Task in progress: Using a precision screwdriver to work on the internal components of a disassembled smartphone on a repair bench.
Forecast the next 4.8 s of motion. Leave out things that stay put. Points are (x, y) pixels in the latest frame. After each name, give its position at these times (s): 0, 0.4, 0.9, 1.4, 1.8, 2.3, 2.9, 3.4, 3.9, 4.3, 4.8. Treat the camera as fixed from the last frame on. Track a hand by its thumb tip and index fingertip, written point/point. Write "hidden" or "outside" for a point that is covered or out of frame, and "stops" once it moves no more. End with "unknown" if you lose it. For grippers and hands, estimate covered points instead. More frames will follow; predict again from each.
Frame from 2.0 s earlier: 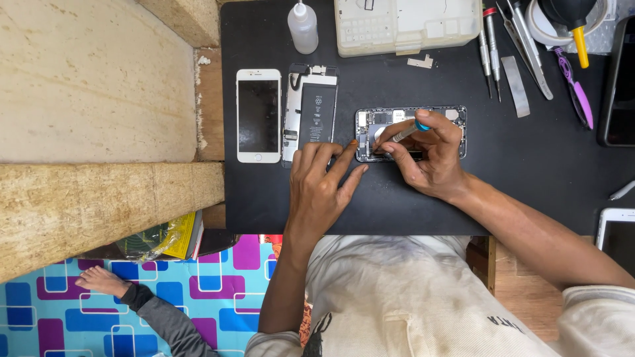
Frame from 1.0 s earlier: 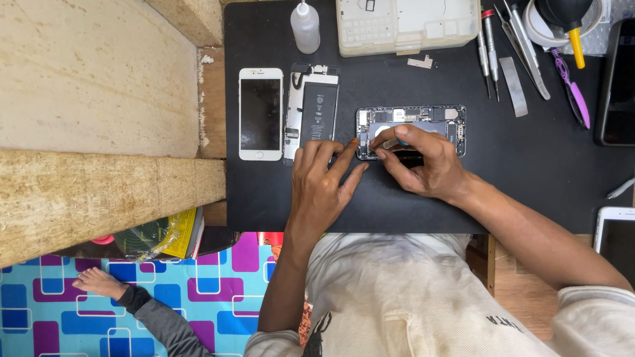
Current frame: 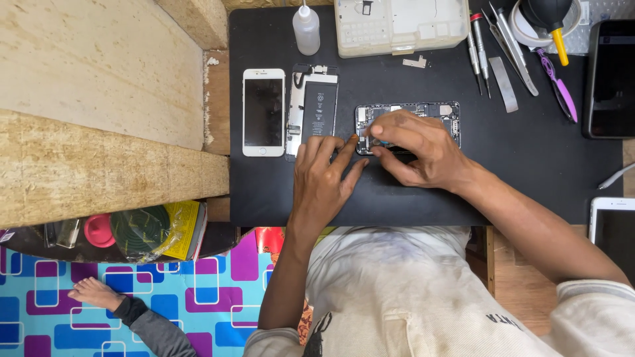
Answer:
blue-capped precision screwdriver: (384, 134) (383, 138) (395, 135) (548, 64) (510, 46) (516, 37) stops
left hand: (364, 159)/(357, 140) (364, 160)/(357, 140) (367, 160)/(359, 139) (380, 165)/(373, 141) (378, 164)/(374, 144) (367, 154)/(374, 136) (357, 147)/(368, 133) (358, 148)/(367, 132) (359, 151)/(363, 133) stops
right hand: (372, 147)/(369, 128) (373, 141)/(375, 115) (377, 141)/(386, 112) (528, 75)/(548, 36) (494, 67)/(495, 57) (456, 119)/(464, 83) (430, 151)/(434, 102) (430, 84)/(433, 62) (366, 10)/outside (362, 13)/outside outside

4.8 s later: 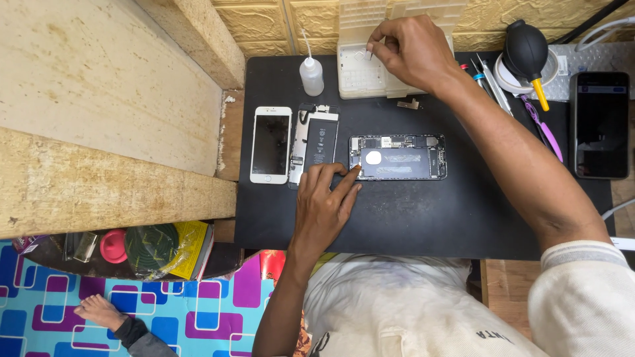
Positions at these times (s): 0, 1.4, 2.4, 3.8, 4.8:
opened smartphone chassis: (398, 157) (400, 178) (400, 187) (397, 183) (404, 153)
left hand: (358, 183)/(359, 167) (365, 184)/(363, 163) (374, 198)/(365, 160) (373, 196)/(359, 153) (374, 192)/(361, 158)
right hand: (371, 46)/(374, 48) (410, 142)/(413, 138) (409, 164)/(409, 161) (391, 199)/(397, 163) (401, 176)/(401, 134)

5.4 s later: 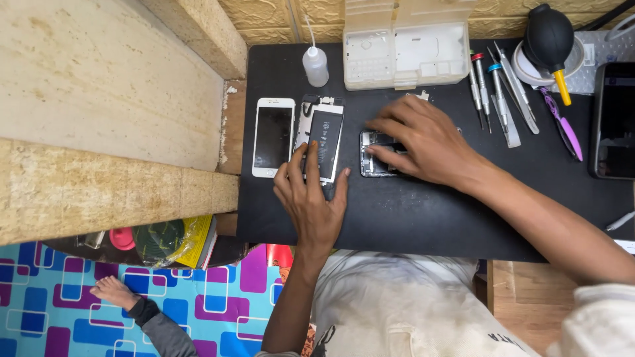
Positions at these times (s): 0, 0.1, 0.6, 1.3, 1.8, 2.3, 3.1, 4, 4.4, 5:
black phone battery: (323, 144) (324, 145) (322, 150) (366, 93) (406, 47) (397, 49) (402, 49) (404, 50) (408, 48) (410, 50)
left hand: (346, 169)/(317, 145) (343, 169)/(312, 144) (340, 170)/(313, 144) (353, 173)/(305, 143) (355, 173)/(317, 142) (360, 175)/(329, 145) (378, 192)/(368, 162) (369, 66)/(389, 53) (383, 59)/(396, 46) (355, 186)/(354, 168)
right hand: (368, 149)/(371, 128) (344, 146)/(347, 114) (330, 150)/(336, 115) (393, 90)/(388, 77) (432, 52)/(448, 23) (415, 64)/(433, 30) (446, 180)/(452, 130) (448, 187)/(451, 136) (447, 186)/(450, 134) (443, 181)/(451, 137)

